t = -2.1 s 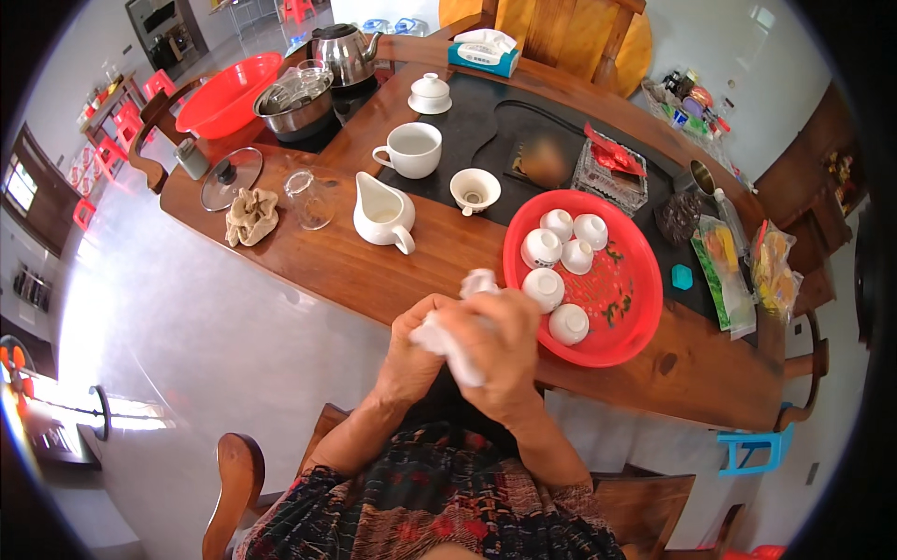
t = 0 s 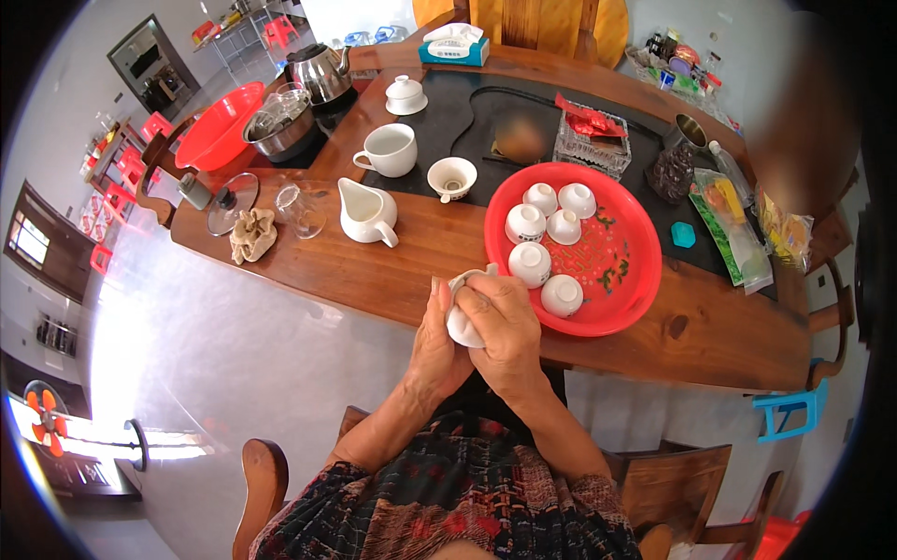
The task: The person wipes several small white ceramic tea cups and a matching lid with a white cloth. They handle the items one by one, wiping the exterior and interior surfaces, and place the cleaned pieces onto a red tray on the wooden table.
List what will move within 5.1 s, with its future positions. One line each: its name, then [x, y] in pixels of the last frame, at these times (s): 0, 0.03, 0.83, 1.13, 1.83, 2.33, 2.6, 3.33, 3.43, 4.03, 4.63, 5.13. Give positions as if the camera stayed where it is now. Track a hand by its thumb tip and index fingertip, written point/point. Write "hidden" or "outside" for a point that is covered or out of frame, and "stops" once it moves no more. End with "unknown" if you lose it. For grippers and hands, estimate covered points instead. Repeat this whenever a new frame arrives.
white cloth: [464, 322] [464, 322] [465, 311] [469, 359] [469, 346] [589, 377] [622, 370] [609, 371] [608, 370] [606, 370] [594, 370] [584, 370]
small white tea cup: [458, 287] [458, 287] [452, 306] [458, 297] [460, 297] [485, 279] [528, 231] [540, 189] [539, 192] stops
left hand: [426, 280]/[482, 276] [426, 280]/[482, 275] [424, 289]/[474, 279] [409, 283]/[465, 284] [419, 284]/[470, 283] [488, 279]/[496, 257] [545, 249]/[527, 215] [540, 207]/[537, 171] [539, 211]/[537, 175] [526, 191]/[513, 139] [467, 195]/[444, 147] [460, 195]/[436, 152]
right hand: [462, 321]/[461, 294] [464, 314]/[463, 290] [468, 309]/[472, 284] [467, 365]/[455, 338] [471, 358]/[470, 324] [583, 392]/[586, 362] [620, 377]/[622, 349] [607, 375]/[606, 350] [606, 375]/[605, 351] [607, 375]/[604, 348] [599, 377]/[596, 337] [584, 377]/[580, 349]

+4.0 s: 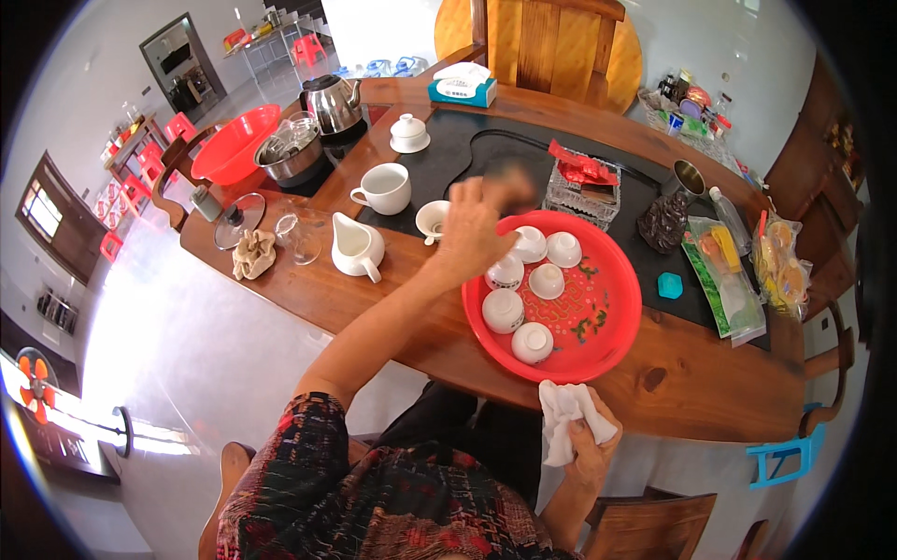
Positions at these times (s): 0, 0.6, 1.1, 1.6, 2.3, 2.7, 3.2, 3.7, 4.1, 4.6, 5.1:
white cloth: [569, 417] [556, 417] [545, 416] [544, 415] [545, 417] [548, 418] [539, 415] [525, 413] [520, 402] [429, 318] [479, 321]
small white tea cup: hidden hidden hidden [432, 218] [432, 218] [437, 217] [366, 213] [325, 213] [319, 224] [393, 324] [429, 337]
white ceramic tea strainer: [433, 220] [445, 214] [436, 218] [431, 271] [429, 285] stops
left hand: [510, 236]/[500, 185] [454, 237]/[434, 189] [447, 236]/[426, 193] [439, 289]/[425, 241] [433, 238]/[425, 204] [433, 233]/[431, 200] [379, 238]/[371, 187] [334, 229]/[349, 199] [348, 238]/[333, 203] [421, 329]/[425, 287] [470, 366]/[448, 300]
right hand: [569, 423]/[569, 396] [559, 424]/[563, 384] [544, 423]/[544, 395] [545, 422]/[542, 395] [546, 423]/[545, 397] [549, 422]/[548, 397] [542, 420]/[544, 384] [530, 421]/[529, 384] [529, 423]/[532, 368] [425, 360]/[436, 301] [479, 340]/[475, 301]

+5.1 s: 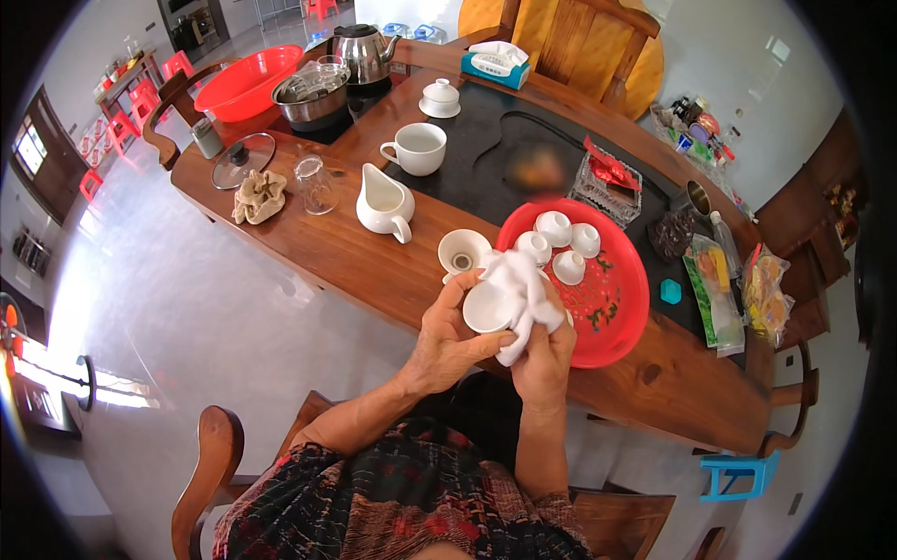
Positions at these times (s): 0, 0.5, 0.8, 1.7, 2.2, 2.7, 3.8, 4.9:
white cloth: [526, 297] [490, 361] [481, 328] [488, 362] [510, 335] [509, 348] [500, 355] [522, 331]
small white tea cup: [486, 307] [489, 319] [476, 318] [478, 338] [483, 336] [482, 350] [484, 323] [493, 359]
left hand: [508, 340]/[489, 272] [494, 350]/[499, 297] [485, 349]/[490, 296] [485, 362]/[499, 315] [489, 358]/[505, 307] [487, 393]/[509, 327] [486, 318]/[499, 314] [464, 348]/[478, 339]
right hand: [526, 315]/[522, 277] [496, 373]/[486, 337] [496, 356]/[487, 323] [494, 367]/[491, 334] [492, 338]/[514, 314] [489, 349]/[510, 326] [490, 350]/[514, 319] [518, 323]/[508, 312]

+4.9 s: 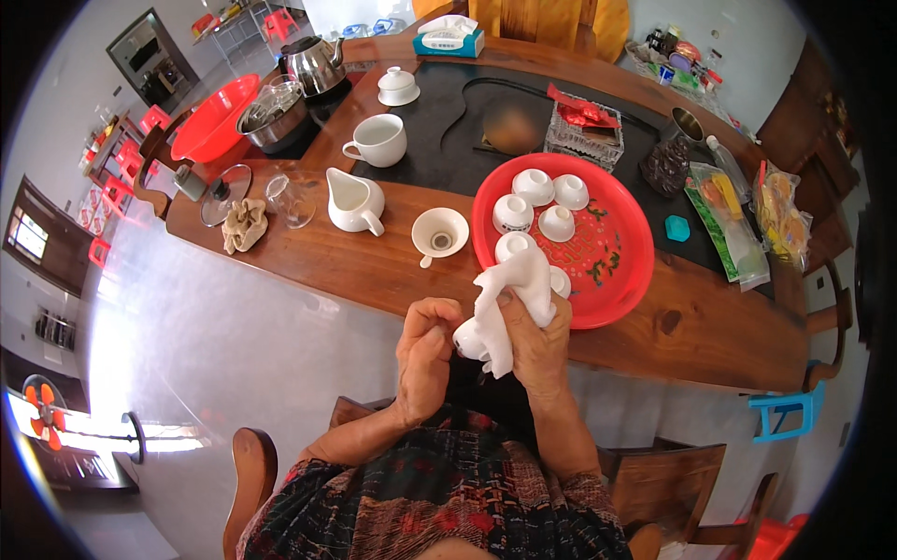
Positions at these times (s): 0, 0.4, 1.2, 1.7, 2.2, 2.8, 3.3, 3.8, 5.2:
white cloth: [507, 301] [525, 275] [558, 291] [474, 292] [514, 314] [479, 341] [471, 328] [483, 316] [572, 344]
small white tea cup: [471, 337] [477, 313] [478, 295] [478, 299] [478, 303] [445, 314] [450, 320] [461, 332] [531, 330]
left hand: [452, 329]/[465, 318] [437, 319]/[478, 307] [453, 306]/[470, 304] [459, 308]/[475, 304] [456, 309]/[477, 304] [451, 323]/[470, 289] [454, 343]/[468, 278] [467, 348]/[480, 288] [533, 359]/[527, 301]
right hand: [500, 293]/[489, 284] [519, 266]/[502, 251] [550, 287]/[566, 260] [470, 321]/[482, 279] [521, 318]/[509, 288] [482, 373]/[473, 331] [474, 357]/[467, 333] [474, 353]/[473, 329] [577, 327]/[555, 305]

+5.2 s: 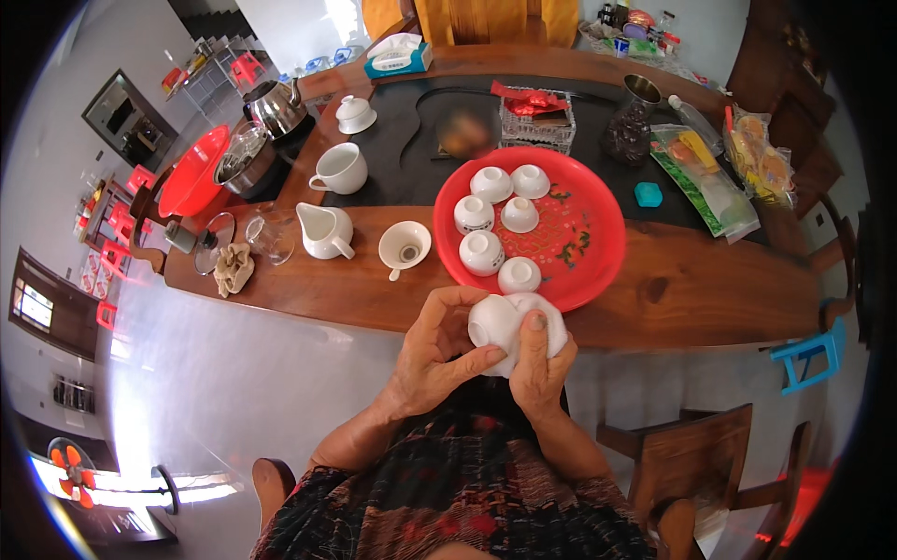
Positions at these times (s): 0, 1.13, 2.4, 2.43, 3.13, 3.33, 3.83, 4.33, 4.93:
white cloth: [540, 329] [637, 300] [622, 303] [622, 303] [619, 302] [617, 299] [612, 296] [617, 295] [621, 297]
small white tea cup: [492, 322] [570, 193] [565, 188] stops
white ceramic tea strainer: [405, 246] [405, 246] [405, 246] [405, 246] [405, 246] [405, 246] [405, 246] [407, 247] [301, 207]
small white tea cup: [520, 214] [520, 214] [525, 213] [528, 210] [526, 187] stops
left hand: [501, 351]/[487, 295] [572, 212]/[566, 176] [516, 228]/[517, 196] [518, 226]/[519, 194] [566, 201]/[561, 168] [533, 188]/[527, 156] [384, 291]/[364, 248] [427, 267]/[389, 228] [320, 226]/[292, 183]
right hand: [539, 311]/[518, 294] [654, 301]/[640, 279] [622, 303]/[623, 290] [622, 303]/[623, 290] [613, 303]/[621, 293] [614, 296]/[623, 287] [614, 290]/[622, 277] [623, 288]/[627, 270] [625, 290]/[632, 273]

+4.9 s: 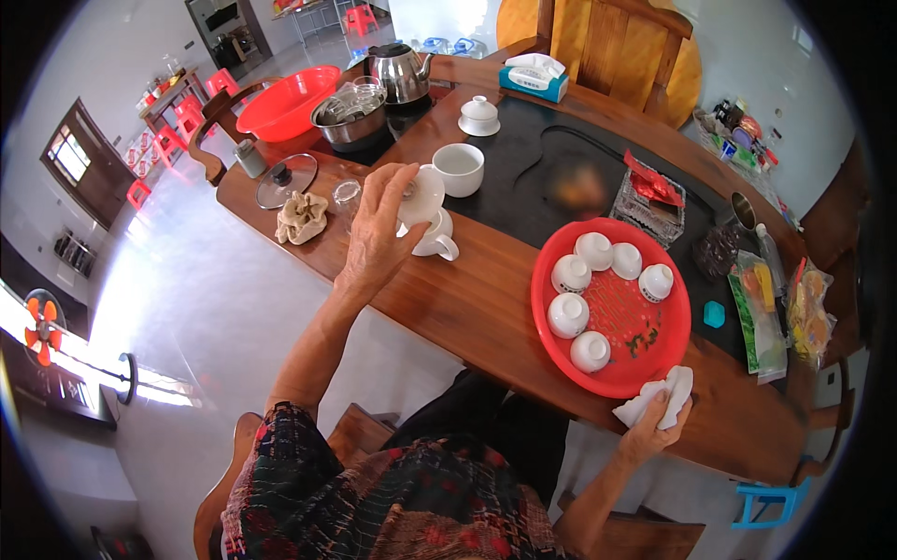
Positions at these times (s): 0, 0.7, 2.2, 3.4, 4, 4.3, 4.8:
white cloth: [660, 398] [645, 370] [581, 349] [591, 350] [533, 359] [556, 367] [546, 379]
white ceramic tea strainer: [418, 196] [477, 256] [551, 356] [549, 356] [547, 323] [541, 316] [542, 334]
left hand: [424, 221]/[419, 168] [480, 282]/[469, 224] [545, 368]/[556, 357] [522, 338]/[548, 327] [513, 332]/[537, 326] [504, 318]/[535, 313] [510, 330]/[534, 328]
right hand: [667, 394]/[677, 380] [631, 379]/[663, 353] [576, 347]/[592, 317] [587, 365]/[605, 325] [531, 362]/[533, 351] [558, 369]/[570, 351] [554, 361]/[578, 329]

